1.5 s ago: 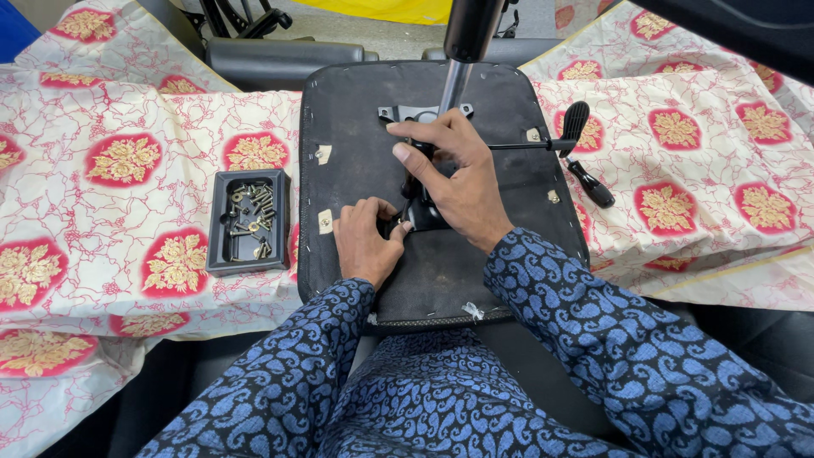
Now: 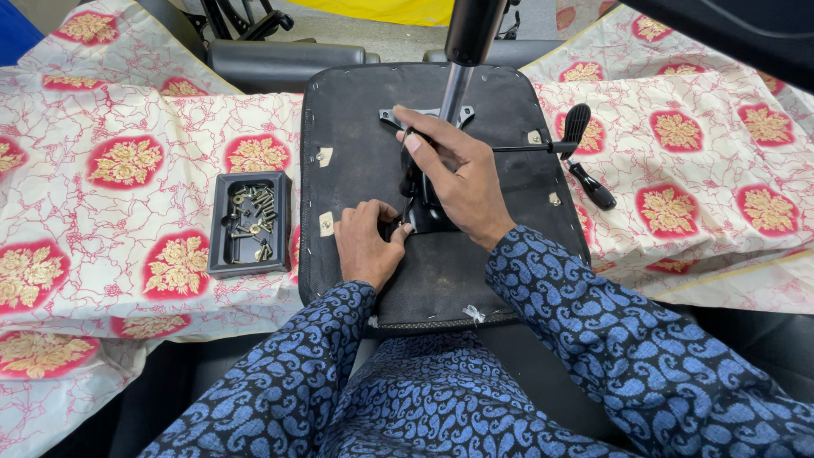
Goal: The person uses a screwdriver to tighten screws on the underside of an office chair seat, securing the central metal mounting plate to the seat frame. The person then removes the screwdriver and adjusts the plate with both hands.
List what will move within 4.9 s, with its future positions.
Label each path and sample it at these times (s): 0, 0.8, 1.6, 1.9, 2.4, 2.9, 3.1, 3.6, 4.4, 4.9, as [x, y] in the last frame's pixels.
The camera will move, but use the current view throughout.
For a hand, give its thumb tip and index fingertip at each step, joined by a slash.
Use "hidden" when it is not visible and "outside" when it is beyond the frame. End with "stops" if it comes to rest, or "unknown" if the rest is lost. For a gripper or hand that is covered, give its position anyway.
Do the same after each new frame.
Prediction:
black-handled screwdriver: [411, 169] [416, 170] [422, 171] [428, 165] [419, 173] stops
right hand: [412, 145]/[398, 117] [415, 138]/[407, 119] [421, 142]/[416, 127] [444, 135]/[431, 99] [419, 148]/[410, 123] [413, 150]/[410, 128] [432, 138]/[416, 115] [422, 144]/[414, 126] [432, 138]/[413, 110] [420, 139]/[410, 121]

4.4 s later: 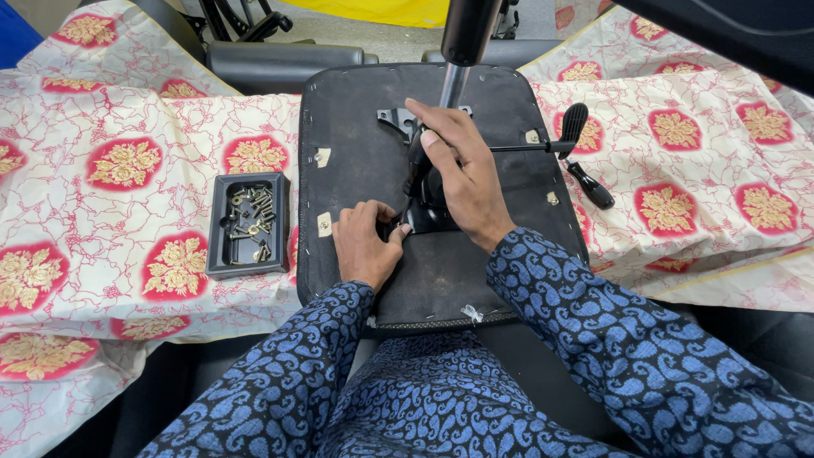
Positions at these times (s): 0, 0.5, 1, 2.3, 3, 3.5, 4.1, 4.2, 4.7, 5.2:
right hand: [428, 139]/[409, 110] [416, 139]/[406, 121] [413, 141]/[406, 120] [421, 143]/[403, 112] [413, 146]/[401, 119] [422, 144]/[407, 113] [423, 141]/[409, 102] [415, 143]/[406, 108] stops

